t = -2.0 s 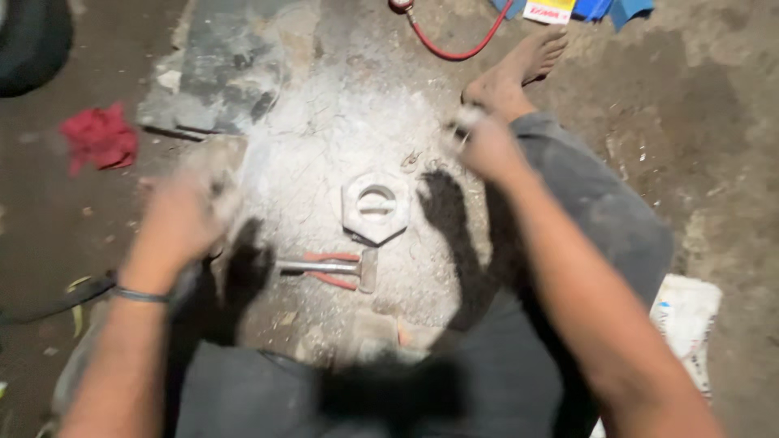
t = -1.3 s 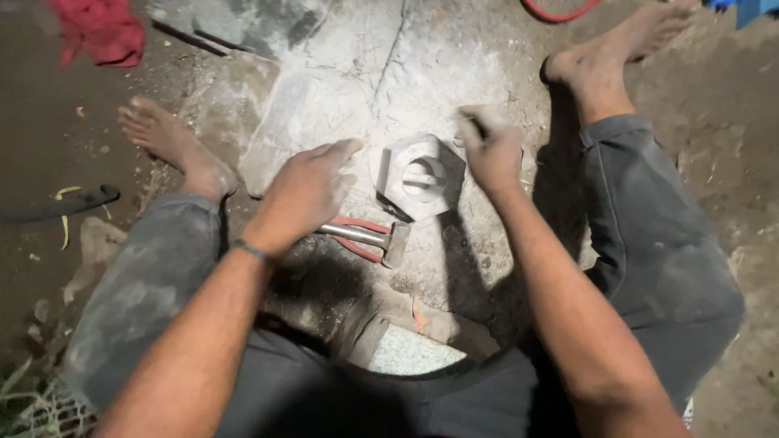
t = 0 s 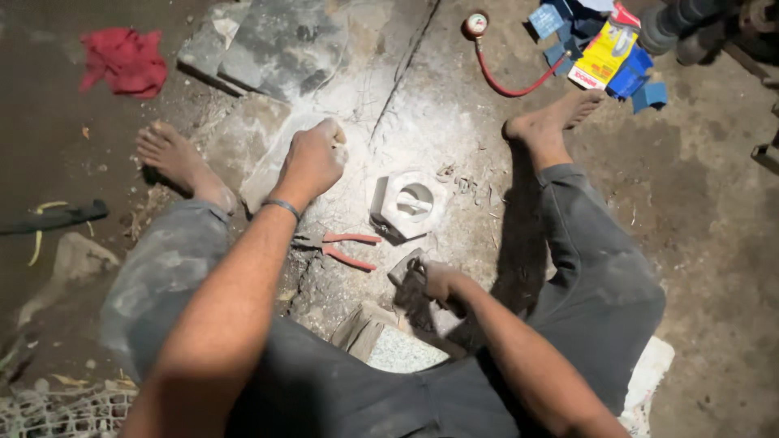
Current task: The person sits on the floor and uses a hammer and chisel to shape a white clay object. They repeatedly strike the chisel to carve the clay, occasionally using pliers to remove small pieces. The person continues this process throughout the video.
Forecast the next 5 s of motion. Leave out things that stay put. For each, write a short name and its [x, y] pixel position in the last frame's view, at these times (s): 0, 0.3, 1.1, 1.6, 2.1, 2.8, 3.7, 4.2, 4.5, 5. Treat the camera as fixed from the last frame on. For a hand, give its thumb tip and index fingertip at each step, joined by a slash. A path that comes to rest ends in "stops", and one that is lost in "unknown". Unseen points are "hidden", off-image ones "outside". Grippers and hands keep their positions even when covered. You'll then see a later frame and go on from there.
steel-handled hammer: [424, 282] [439, 263] [475, 232] [503, 229] [507, 220] [459, 234] [475, 221] [471, 215] [446, 226] [442, 215]
small thin metal chisel piece: [337, 145] [330, 154] [422, 195] [427, 199] [429, 198] [432, 199] hidden hidden hidden hidden
left hand: [339, 151]/[338, 144] [335, 155]/[337, 150] [415, 189]/[424, 187] [426, 197]/[424, 192] [425, 195]/[425, 192] [425, 193]/[428, 191] [423, 216]/[419, 207] [423, 217]/[419, 211] [419, 216]/[415, 212] [406, 220]/[402, 222]
right hand: [420, 297]/[418, 275] [444, 288]/[450, 264] [469, 256]/[485, 238] [468, 227]/[473, 240] [467, 222]/[468, 230] [444, 236]/[452, 246] [449, 218]/[456, 220] [447, 219]/[455, 222] [436, 235]/[445, 246] [429, 227]/[439, 241]

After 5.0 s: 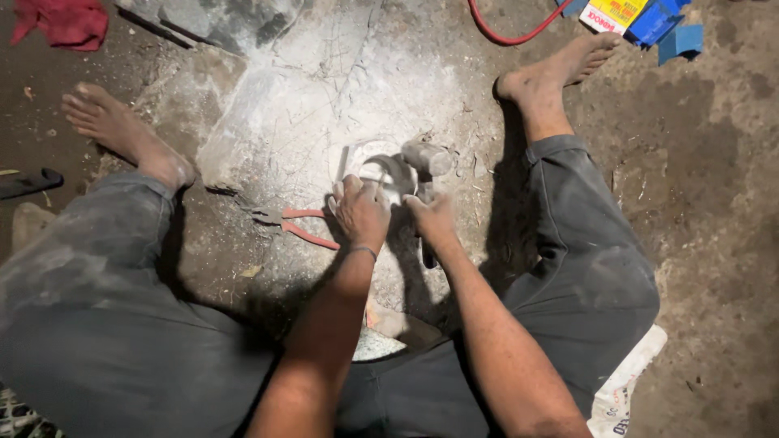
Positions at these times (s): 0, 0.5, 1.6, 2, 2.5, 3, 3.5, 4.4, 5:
steel-handled hammer: [426, 180] [426, 175] [423, 171] [421, 174] [421, 166] [429, 171] [419, 175] [407, 185] [405, 182]
small thin metal chisel piece: hidden hidden hidden hidden [406, 183] [407, 182] [381, 184] hidden hidden
left hand: [381, 190]/[376, 192] [378, 189]/[374, 193] [380, 190]/[374, 190] [380, 188]/[375, 188] [404, 186]/[401, 181] [406, 183]/[409, 184] [382, 187]/[373, 188] stops
right hand: [408, 197]/[419, 212] [407, 196]/[413, 205] [406, 196]/[415, 208] [403, 194]/[417, 201] [410, 185]/[411, 192] [410, 192]/[411, 186] [408, 192]/[411, 192] [400, 205]/[407, 207] [401, 202]/[413, 207]

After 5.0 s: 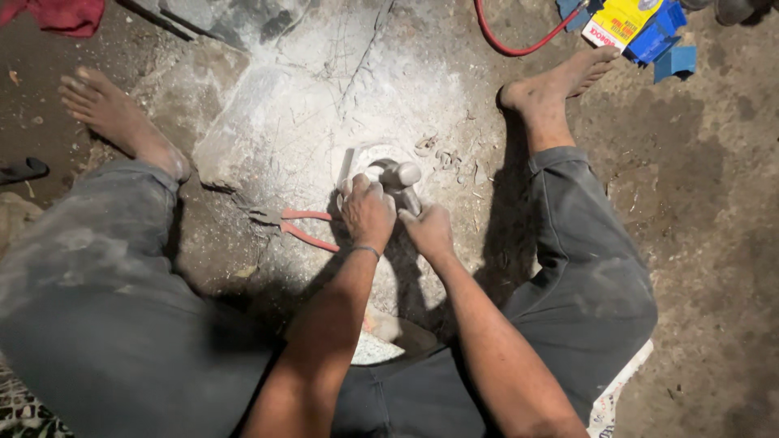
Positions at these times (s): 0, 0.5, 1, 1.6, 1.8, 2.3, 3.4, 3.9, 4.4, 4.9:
steel-handled hammer: [407, 192] [416, 190] [416, 240] [411, 212] [427, 228] stops
small thin metal chisel piece: hidden hidden [379, 194] [404, 186] hidden hidden hidden hidden hidden hidden
left hand: [387, 195]/[380, 193] [384, 190]/[380, 193] [376, 181]/[384, 184] [390, 189]/[399, 190] [341, 150]/[340, 147] [321, 148]/[315, 131] [298, 136]/[309, 131] [299, 132]/[311, 124] stops
right hand: [403, 210]/[415, 216] [409, 210]/[418, 213] [409, 249]/[422, 251] [411, 197]/[409, 187] [414, 198]/[422, 189] [408, 194]/[416, 192] [408, 199]/[415, 193] [412, 201]/[417, 192] [410, 197]/[414, 188] [421, 201]/[427, 194]

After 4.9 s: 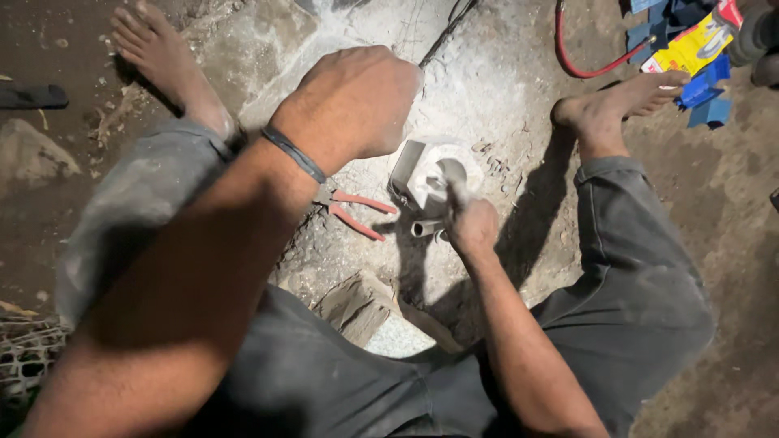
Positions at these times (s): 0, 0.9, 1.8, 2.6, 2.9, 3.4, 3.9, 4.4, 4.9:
red-handled pliers: [338, 202] [338, 202] [338, 202] [353, 221] [360, 213] [395, 210] [530, 150] [523, 164] [521, 158]
small thin metal chisel piece: hidden hidden [435, 106] [440, 118] [448, 120] [414, 91] [425, 106] [449, 134] [448, 136]
left hand: [375, 104]/[385, 104] [383, 112]/[393, 106] [414, 136]/[420, 123] [455, 134]/[466, 127] [458, 143]/[472, 131] [436, 109]/[449, 98] [432, 126]/[449, 105] [434, 157]/[449, 127] [442, 160]/[451, 126]
right hand: [447, 202]/[451, 196] [442, 202]/[446, 191] [454, 184]/[460, 171] [362, 248]/[363, 230] [373, 230]/[376, 220] [402, 236]/[406, 234] [497, 213]/[517, 208] [532, 228]/[553, 188] [543, 213]/[567, 182]

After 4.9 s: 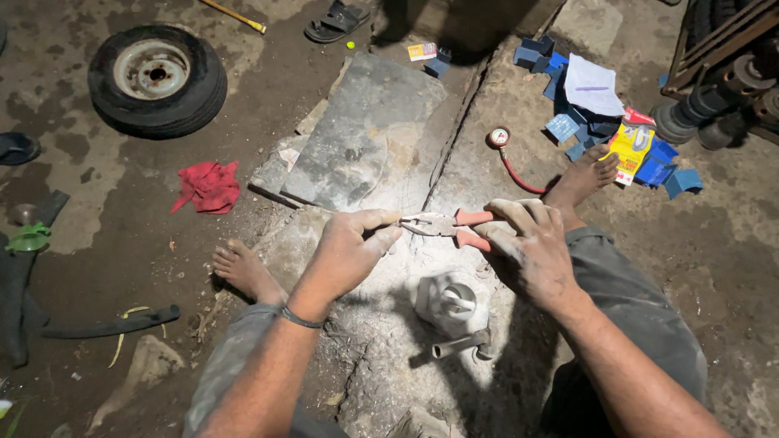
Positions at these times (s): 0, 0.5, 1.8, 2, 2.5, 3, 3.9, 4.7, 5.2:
steel-handled hammer: [466, 343] [466, 343] [466, 343] [466, 343] [466, 343] [466, 343] [466, 343] [464, 321] [544, 310]
red-handled pliers: [455, 226] [454, 226] [441, 229] [452, 225] [447, 231] [445, 228] [452, 380] hidden hidden
small thin metal chisel piece: [397, 223] [400, 213] [391, 214] [394, 209] [389, 219] [389, 217] [372, 205] [382, 209] [423, 204]
left hand: [397, 234]/[399, 218] [399, 219]/[401, 204] [393, 220]/[391, 220] [397, 217]/[399, 207] [387, 226]/[391, 213] [394, 225]/[396, 211] [370, 206]/[380, 198] [386, 214]/[392, 211] [410, 215]/[427, 205]
right hand: [484, 253]/[482, 227] [477, 254]/[477, 231] [463, 254]/[468, 241] [462, 257]/[460, 235] [467, 263]/[465, 235] [468, 259]/[466, 234] [482, 381]/[468, 370] [455, 316]/[463, 321] [467, 315]/[468, 322]

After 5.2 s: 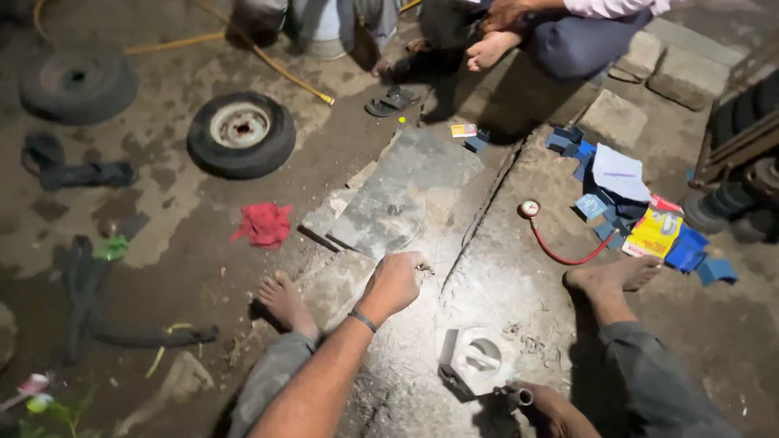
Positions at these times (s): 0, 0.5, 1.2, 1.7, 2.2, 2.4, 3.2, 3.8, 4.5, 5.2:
steel-handled hammer: [516, 395] [460, 420] [464, 397] [491, 365] [498, 365] [497, 368] [511, 339] [489, 311] [454, 317] [454, 315]
small thin metal chisel piece: [422, 268] [376, 261] [391, 284] [384, 290] [374, 298] [376, 307] [394, 333] [417, 331] hidden hidden
left hand: [408, 275]/[426, 270] [362, 260]/[362, 260] [378, 279]/[386, 280] [372, 284]/[380, 286] [371, 300]/[372, 296] [373, 308]/[371, 305] [397, 330]/[397, 329] [418, 339]/[412, 345] [416, 347]/[412, 347] [409, 352]/[400, 340]
right hand: [440, 387]/[439, 395] [454, 415]/[450, 420] [455, 407]/[468, 402] [452, 384]/[454, 385] [446, 375]/[448, 387] [442, 375]/[444, 389] [464, 348]/[460, 356] [446, 355]/[445, 358] [428, 350]/[424, 358] [434, 351]/[438, 355]

